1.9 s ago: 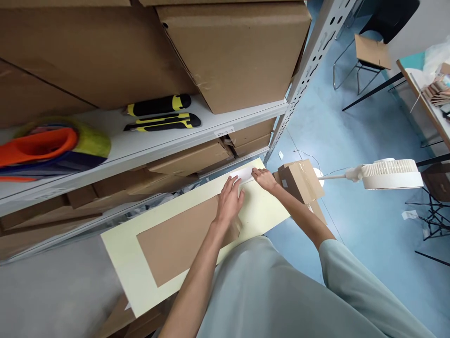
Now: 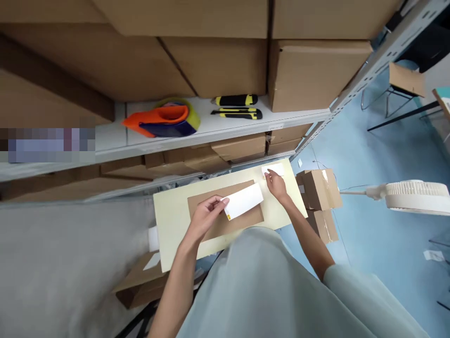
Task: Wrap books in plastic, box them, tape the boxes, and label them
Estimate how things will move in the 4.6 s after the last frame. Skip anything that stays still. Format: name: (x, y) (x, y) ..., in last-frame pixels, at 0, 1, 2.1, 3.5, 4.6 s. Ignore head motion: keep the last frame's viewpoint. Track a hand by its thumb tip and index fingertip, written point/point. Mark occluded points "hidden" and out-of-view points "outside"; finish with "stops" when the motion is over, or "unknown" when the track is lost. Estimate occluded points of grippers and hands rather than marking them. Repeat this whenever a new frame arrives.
white adhesive label: (243, 201) (210, 222) (218, 219) (205, 242) (155, 248)
left hand: (229, 200)/(227, 207) (177, 231)/(187, 228) (199, 262)/(203, 262) (198, 262)/(201, 265) (116, 277)/(138, 252)
right hand: (266, 174)/(264, 170) (207, 243)/(217, 231) (204, 224)/(223, 228) (192, 265)/(200, 264) (131, 264)/(145, 262)

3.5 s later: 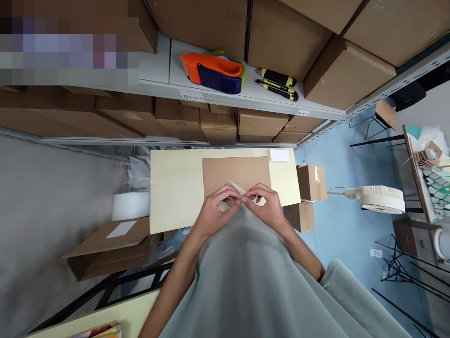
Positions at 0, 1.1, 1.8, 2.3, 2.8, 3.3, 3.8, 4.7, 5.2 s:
white adhesive label: (238, 190) (177, 186) (141, 182) (140, 178) (177, 164) (225, 170) (250, 176) (227, 200) (236, 181)
label backing paper: hidden hidden (59, 172) (30, 165) outside hidden hidden hidden hidden
left hand: (242, 199)/(240, 204) (159, 200)/(171, 187) (141, 185)/(153, 180) (62, 168)/(60, 167) (136, 172)/(155, 168) (219, 168)/(219, 174) (247, 172)/(245, 176) (236, 187)/(236, 187) (234, 186)/(231, 188)
right hand: (240, 198)/(241, 201) (183, 187)/(190, 192) (122, 184)/(144, 195) (153, 177)/(165, 189) (192, 175)/(196, 182) (223, 201)/(222, 202) (261, 171)/(261, 176) (238, 212)/(237, 220) (245, 190)/(249, 193)

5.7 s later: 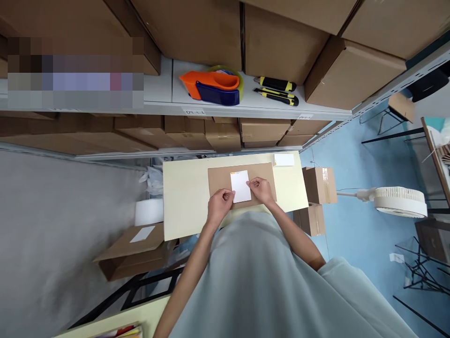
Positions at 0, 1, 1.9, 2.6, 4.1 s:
left hand: (234, 192)/(232, 196) (234, 189)/(232, 196) (236, 176)/(231, 188) (238, 182)/(229, 191) (189, 180)/(203, 172)
right hand: (246, 181)/(250, 186) (248, 182)/(250, 185) (247, 172)/(252, 182) (246, 174)/(253, 182) (289, 174)/(275, 178)

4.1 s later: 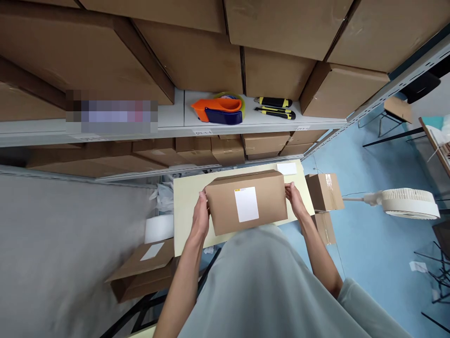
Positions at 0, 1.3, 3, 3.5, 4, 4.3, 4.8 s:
brown cardboard box: (247, 203) (247, 201) (329, 249) (329, 238) (327, 230) (325, 227) (329, 229)
left hand: (200, 194)/(211, 185) (223, 206)/(217, 203) (334, 232)/(332, 222) unknown
right hand: (291, 182)/(279, 187) (273, 197)/(273, 198) (373, 286)/(362, 278) (361, 265)/(353, 262) (342, 241)/(339, 240) (341, 239)/(339, 236) (330, 223)/(323, 213)

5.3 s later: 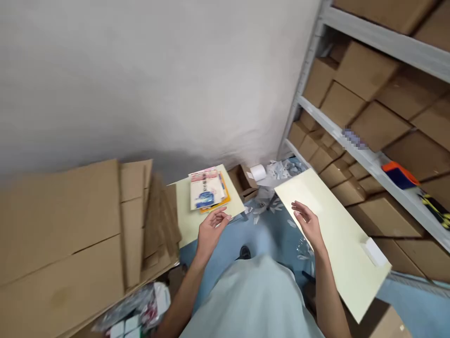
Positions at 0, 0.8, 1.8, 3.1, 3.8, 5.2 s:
paperback book with red and blue cover: (206, 188) (206, 188) (202, 189) (343, 215) (349, 222) (352, 206)
left hand: (230, 216)/(226, 210) (188, 197)/(186, 196) unknown
right hand: (295, 212)/(293, 204) (221, 192)/(219, 191) (210, 199)/(214, 191) (359, 228)/(351, 223) (367, 238)/(359, 233) (364, 218)/(366, 216)

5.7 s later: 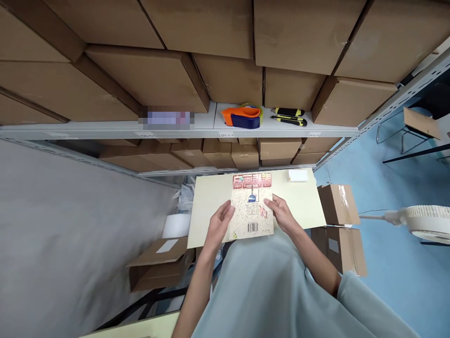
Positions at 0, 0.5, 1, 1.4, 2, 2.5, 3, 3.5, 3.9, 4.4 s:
paperback book with red and blue cover: (251, 205) (251, 202) (254, 201) (256, 211) (256, 215) (254, 214) (255, 212) (254, 206) (252, 202) (255, 205)
left hand: (237, 207)/(235, 202) (240, 207)/(239, 205) (255, 218)/(254, 206) (244, 215)/(245, 210) (230, 214)/(239, 210) (233, 213)/(239, 209) (233, 209)/(239, 205) (236, 201)/(239, 199) (239, 202)/(237, 205) (237, 204)/(239, 204)
right hand: (264, 199)/(258, 198) (264, 197)/(263, 191) (260, 199)/(256, 195) (266, 205)/(260, 198) (272, 215)/(263, 210) (269, 210)/(265, 199) (272, 203)/(267, 198) (270, 196)/(266, 196) (269, 200)/(268, 205) (271, 197)/(266, 197)

